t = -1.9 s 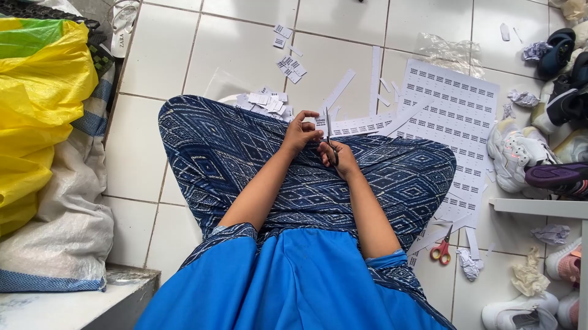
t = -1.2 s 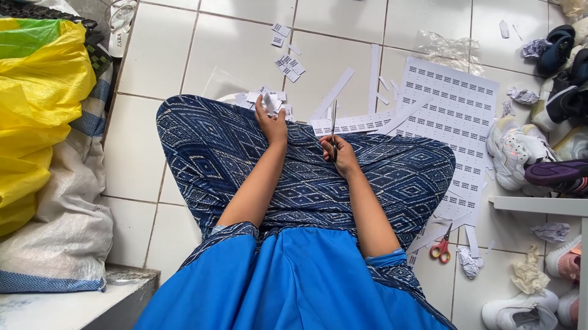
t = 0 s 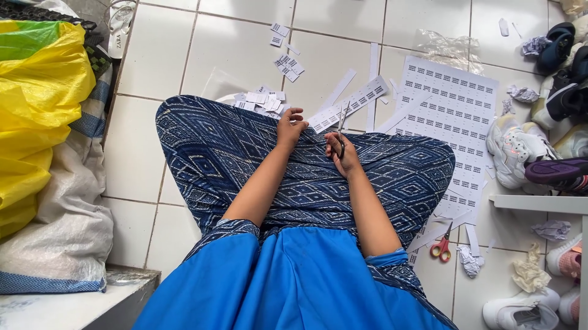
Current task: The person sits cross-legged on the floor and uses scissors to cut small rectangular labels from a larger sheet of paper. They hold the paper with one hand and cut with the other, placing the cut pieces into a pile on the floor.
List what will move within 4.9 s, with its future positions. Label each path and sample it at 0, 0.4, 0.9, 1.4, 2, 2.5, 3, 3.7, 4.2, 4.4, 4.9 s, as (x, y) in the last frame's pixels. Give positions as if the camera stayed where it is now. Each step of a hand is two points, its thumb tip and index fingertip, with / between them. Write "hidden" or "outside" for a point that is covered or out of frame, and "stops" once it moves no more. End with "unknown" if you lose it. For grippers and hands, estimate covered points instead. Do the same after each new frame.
black-handled scissors: (339, 133) (340, 134) (339, 134) (337, 135) (332, 137) (331, 136) (342, 134) (349, 131) (356, 130) stops
printed label strip: (348, 105) (349, 106) (348, 105) (349, 98) (331, 99) (335, 105) (341, 112) (352, 115) stops
left hand: (308, 124)/(302, 110) (323, 142)/(322, 130) (319, 148)/(321, 139) (317, 135)/(321, 129) (301, 119)/(290, 100) (298, 121)/(297, 105) (299, 123)/(302, 110) (299, 121)/(299, 108) (306, 120)/(307, 110) stops
right hand: (329, 133)/(326, 135) (330, 134)/(326, 136) (326, 135)/(326, 135) (324, 136)/(324, 136) (317, 142)/(320, 139) (317, 143)/(319, 134) (327, 136)/(329, 132) (335, 132)/(339, 120) (343, 129)/(348, 119) stops

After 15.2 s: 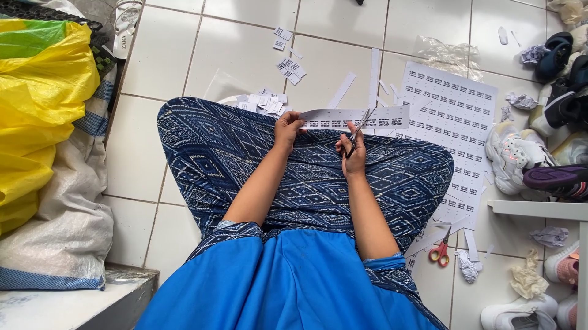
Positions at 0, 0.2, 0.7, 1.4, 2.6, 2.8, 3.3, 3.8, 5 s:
black-handled scissors: (355, 135) (354, 135) (353, 134) (353, 134) (354, 135) (355, 135) (354, 135) (347, 137) (326, 146)
printed label strip: (354, 119) (354, 119) (352, 119) (353, 119) (353, 119) (354, 120) (353, 120) (336, 111) (335, 111)
right hand: (342, 134)/(350, 122) (342, 134)/(349, 122) (340, 135)/(349, 122) (340, 135)/(349, 122) (340, 135)/(349, 123) (342, 134)/(349, 122) (340, 135)/(348, 123) (333, 138)/(338, 126) (319, 148)/(316, 152)

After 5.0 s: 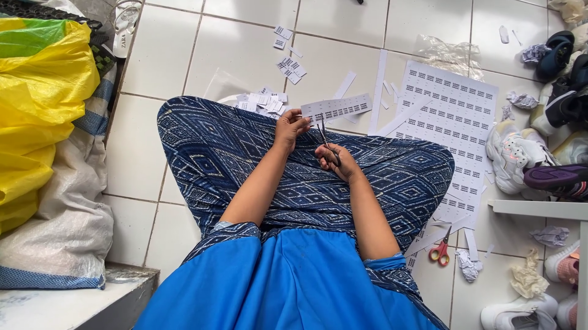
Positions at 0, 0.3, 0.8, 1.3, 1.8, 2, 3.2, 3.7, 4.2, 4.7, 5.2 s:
printed label strip: (335, 109) (340, 117) (341, 118) (340, 118) (341, 117) (341, 117) (345, 124) (341, 126) (341, 126) (344, 124) (347, 123)
small white paper label: hidden hidden hidden hidden hidden hidden (317, 124) (281, 104) (261, 113) hidden hidden
left hand: (310, 118)/(304, 111) (316, 122)/(310, 115) (318, 125)/(312, 118) (318, 126)/(312, 118) (318, 127)/(312, 119) (319, 129)/(314, 121) (321, 133)/(316, 125) (284, 106)/(282, 105) (285, 120)/(255, 110) (321, 151)/(322, 142) (318, 144)/(321, 141)

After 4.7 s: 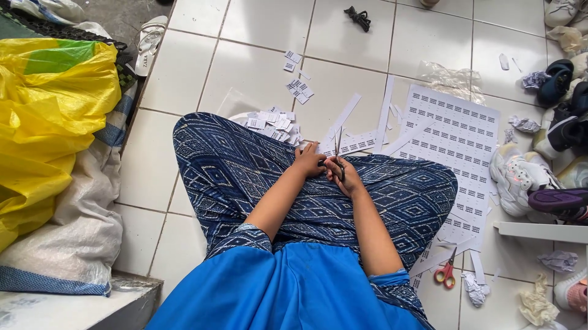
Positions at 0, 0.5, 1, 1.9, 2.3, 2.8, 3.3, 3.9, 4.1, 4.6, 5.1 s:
printed label strip: (350, 143) (352, 141) (346, 138) (333, 124) (328, 118) (337, 129) (341, 133) (343, 135) (344, 137) (345, 138) (348, 140)
left hand: (327, 168)/(328, 160) (325, 161)/(327, 158) (321, 150)/(320, 126) (310, 136)/(305, 119) (308, 133)/(300, 117) (317, 137)/(311, 120) (319, 139)/(314, 122) (323, 142)/(319, 125) stops

